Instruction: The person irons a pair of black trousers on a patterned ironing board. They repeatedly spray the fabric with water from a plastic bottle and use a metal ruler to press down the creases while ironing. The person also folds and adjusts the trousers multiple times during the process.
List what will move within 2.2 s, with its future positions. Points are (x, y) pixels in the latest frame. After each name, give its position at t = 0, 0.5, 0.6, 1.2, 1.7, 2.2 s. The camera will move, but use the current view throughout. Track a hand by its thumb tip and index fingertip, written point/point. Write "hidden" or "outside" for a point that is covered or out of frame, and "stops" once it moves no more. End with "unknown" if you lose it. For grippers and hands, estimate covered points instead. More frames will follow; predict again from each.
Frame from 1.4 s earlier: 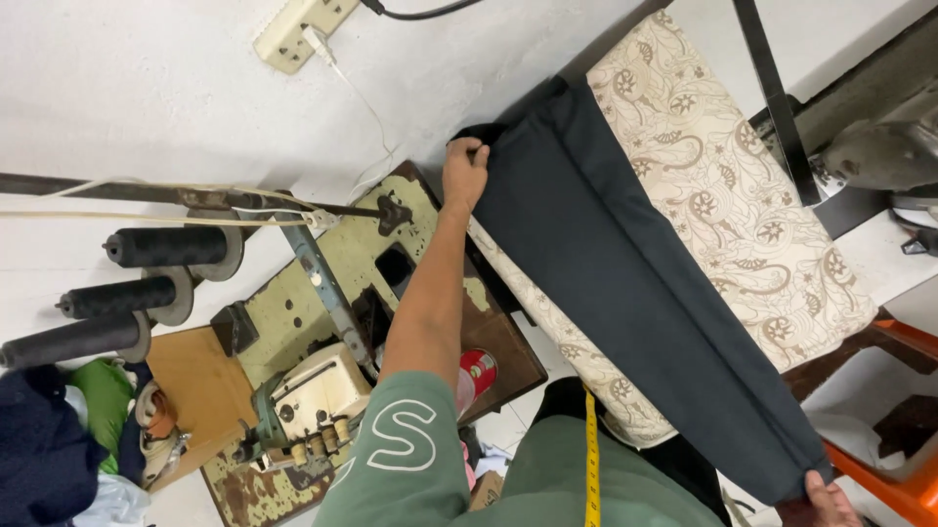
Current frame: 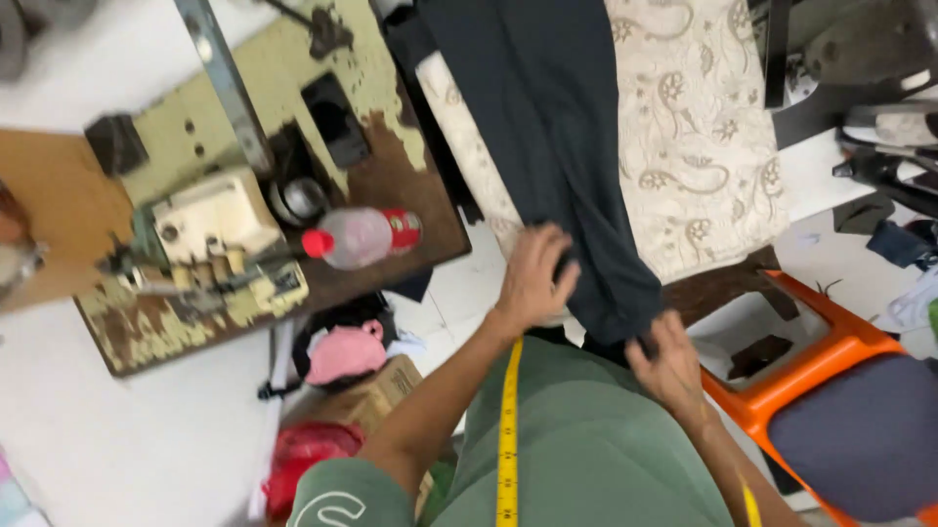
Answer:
black trousers: (547, 110) (560, 158) (567, 171) (575, 162) (563, 132) (536, 78)
left hand: (575, 253)/(567, 230) (590, 332)/(589, 329) (593, 351)/(592, 348) (618, 392)/(626, 376) (515, 224)/(518, 216) outside
right hand: (622, 341)/(639, 332) (675, 302)/(671, 272) (686, 322)/(680, 291) (693, 375)/(673, 356) (645, 324)/(640, 328) outside

